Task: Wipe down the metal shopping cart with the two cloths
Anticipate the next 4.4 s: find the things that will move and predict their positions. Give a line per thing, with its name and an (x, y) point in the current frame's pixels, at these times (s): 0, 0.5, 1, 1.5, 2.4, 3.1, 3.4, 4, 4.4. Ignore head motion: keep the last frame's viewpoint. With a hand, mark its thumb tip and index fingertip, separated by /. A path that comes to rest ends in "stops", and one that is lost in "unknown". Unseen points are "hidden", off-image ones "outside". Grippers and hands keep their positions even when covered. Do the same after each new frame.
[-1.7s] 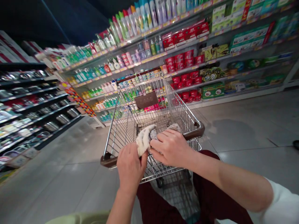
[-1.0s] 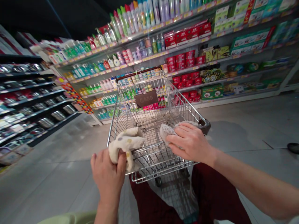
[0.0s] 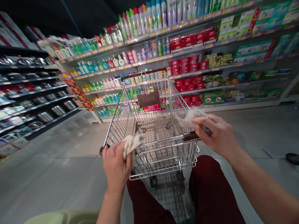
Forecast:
cream spotted cloth: (132, 144) (157, 137) (128, 142) (96, 150) (162, 136) (160, 133) (154, 135) (157, 134) (147, 135)
gray dotted cloth: (192, 116) (176, 127) (192, 121) (191, 121) (182, 123) (175, 123) (180, 123) (174, 124) (179, 121)
left hand: (129, 151)/(128, 142) (161, 141)/(158, 134) (120, 149)/(120, 148) (99, 156)/(83, 150) (160, 139)/(157, 136) (164, 136)/(160, 134) (153, 138)/(149, 137) (157, 137)/(153, 134) (147, 139)/(142, 138)
right hand: (196, 128)/(191, 125) (165, 137)/(164, 137) (190, 127)/(187, 127) (192, 128)/(188, 128) (174, 134)/(171, 132) (167, 134)/(165, 133) (172, 134)/(170, 132) (165, 135)/(163, 132) (172, 131)/(170, 129)

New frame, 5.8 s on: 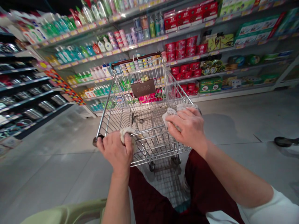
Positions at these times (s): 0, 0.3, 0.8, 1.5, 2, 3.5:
metal shopping cart: (149, 113) (149, 113) (152, 108) (153, 104) (152, 100) hidden
cream spotted cloth: (127, 134) (129, 130) (135, 122) (141, 112) (141, 107) hidden
gray dotted cloth: (174, 113) (174, 112) (178, 102) (182, 93) (179, 89) (157, 107)
left hand: (126, 135)/(124, 134) (128, 132)/(126, 132) (134, 123)/(132, 125) (142, 113)/(139, 114) (143, 110)/(139, 108) unknown
right hand: (168, 122)/(167, 122) (169, 119)/(168, 118) (172, 110)/(170, 111) (173, 99)/(171, 101) (170, 98)/(168, 96) (156, 114)/(154, 112)

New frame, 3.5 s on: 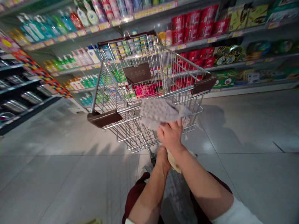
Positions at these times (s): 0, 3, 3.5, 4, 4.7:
cream spotted cloth: hidden (167, 148) (166, 161) (166, 157) (165, 152)
gray dotted cloth: (160, 113) hidden (144, 132) (147, 130) (167, 126)

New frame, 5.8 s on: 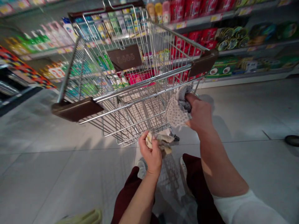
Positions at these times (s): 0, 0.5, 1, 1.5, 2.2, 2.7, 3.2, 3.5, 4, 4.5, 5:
cream spotted cloth: (159, 142) (151, 141) (153, 141) (151, 142) stops
gray dotted cloth: (178, 108) (177, 115) (177, 115) (175, 118) (194, 93) (193, 107) (197, 99) (195, 105) (202, 104) (186, 115) (177, 112)
left hand: (154, 137)/(149, 132) (146, 136)/(139, 129) (143, 137)/(135, 130) (146, 132)/(140, 128) (144, 131)/(141, 129) stops
right hand: (182, 113)/(181, 102) (183, 117)/(179, 106) (183, 118)/(179, 105) (179, 117)/(176, 109) (183, 103)/(188, 90) (197, 105)/(191, 102) (202, 97)/(191, 99) (201, 103)/(196, 98) (209, 99)/(209, 101) (177, 116)/(179, 114) (173, 118)/(173, 116)

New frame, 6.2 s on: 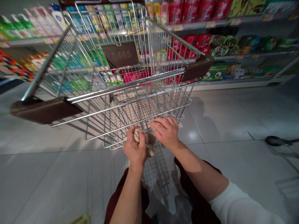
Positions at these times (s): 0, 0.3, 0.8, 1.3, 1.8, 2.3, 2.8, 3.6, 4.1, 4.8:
cream spotted cloth: (146, 141) (146, 140) (148, 147) (144, 144) (145, 141) (146, 140) (145, 142) (127, 139) (119, 138) (110, 141)
gray dotted cloth: (161, 120) (160, 125) (141, 126) (143, 129) (175, 112) (178, 114) (174, 121) (173, 123) stops
left hand: (140, 131)/(136, 127) (140, 131)/(136, 127) (140, 132)/(136, 128) (141, 135)/(136, 126) (141, 133)/(136, 126) (141, 132)/(136, 126) (138, 135)/(133, 130) (142, 138)/(141, 133) (139, 138)/(137, 133) (129, 140)/(127, 137)
right hand: (152, 126)/(150, 125) (153, 130)/(152, 130) (144, 130)/(141, 128) (144, 133)/(142, 133) (177, 109)/(178, 110) (180, 113)/(179, 110) (181, 113)/(182, 112) (182, 108)/(181, 107) stops

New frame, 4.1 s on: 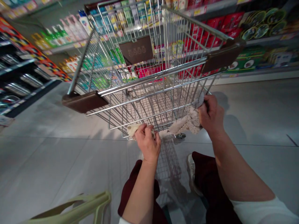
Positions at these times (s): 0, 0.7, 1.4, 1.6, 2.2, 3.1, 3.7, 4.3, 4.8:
cream spotted cloth: (135, 130) (128, 132) (136, 136) (136, 137) (131, 132) (155, 133) (156, 128) (158, 131) (161, 128)
left hand: (153, 132)/(152, 126) (144, 132)/(143, 130) (136, 133)/(135, 131) (136, 133)/(135, 132) (149, 133)/(149, 131) (164, 139)/(169, 134) (165, 138)/(171, 133) (168, 137)/(172, 133) (170, 137)/(176, 134)

